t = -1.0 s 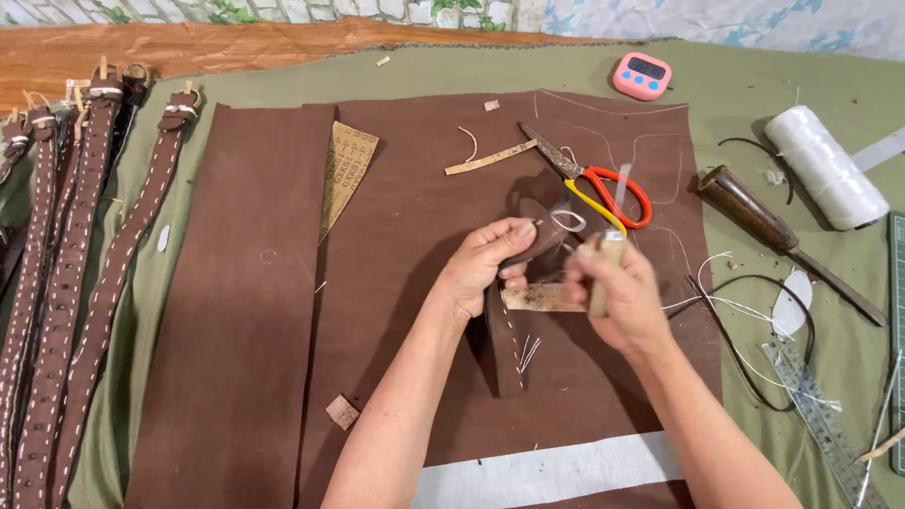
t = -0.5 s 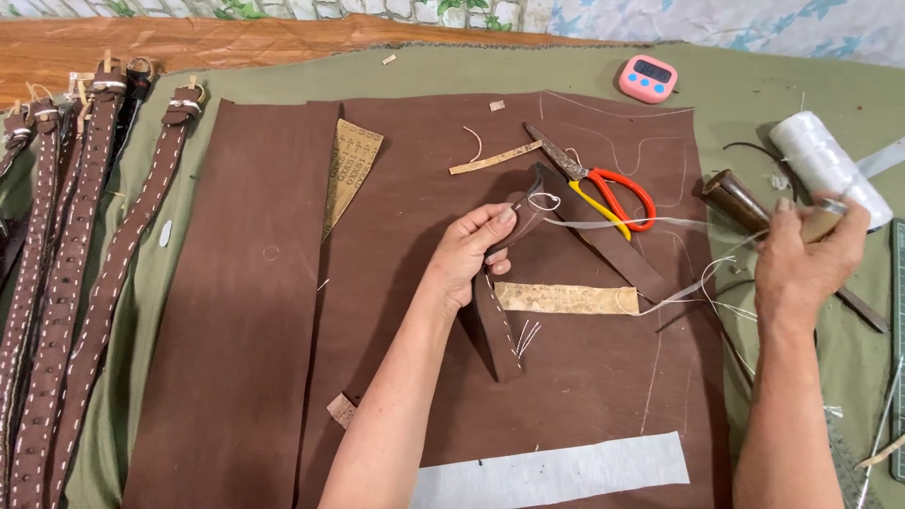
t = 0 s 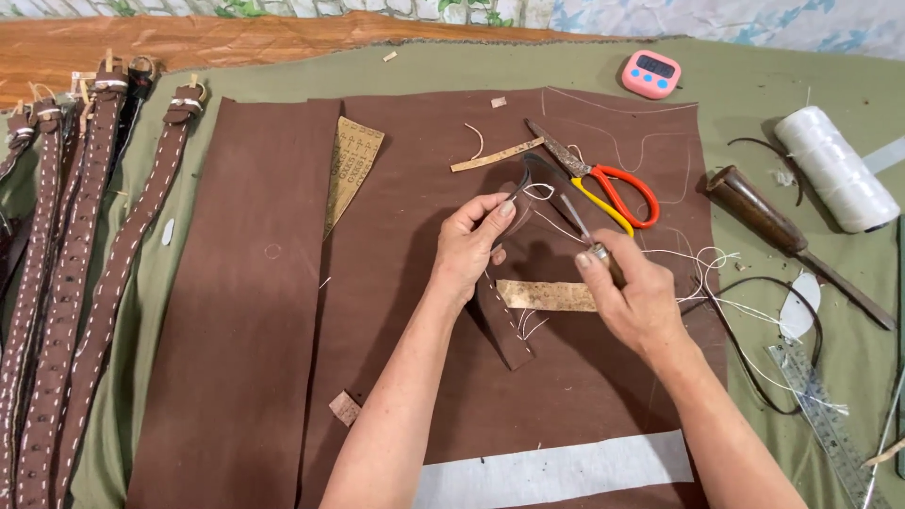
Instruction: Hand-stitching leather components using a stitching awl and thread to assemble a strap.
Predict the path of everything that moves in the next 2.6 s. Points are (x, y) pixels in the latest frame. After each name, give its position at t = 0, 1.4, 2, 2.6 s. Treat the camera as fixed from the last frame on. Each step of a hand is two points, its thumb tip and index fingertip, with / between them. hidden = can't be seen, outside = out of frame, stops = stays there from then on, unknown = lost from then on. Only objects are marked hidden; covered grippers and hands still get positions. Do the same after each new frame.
brown leather strap being stitched: (518, 212) (502, 248) (473, 229) (515, 273)
wooden-handled stitching awl: (597, 253) hidden hidden (594, 274)
white stitching thread: (563, 229) (683, 229) (630, 267) (655, 238)
left hand: (514, 204)/(515, 198) (491, 252)/(493, 254) (457, 223)/(460, 213) (495, 261)/(513, 264)
right hand: (585, 261)/(589, 241) outside/(872, 237) (895, 217)/(888, 231) (563, 292)/(575, 217)

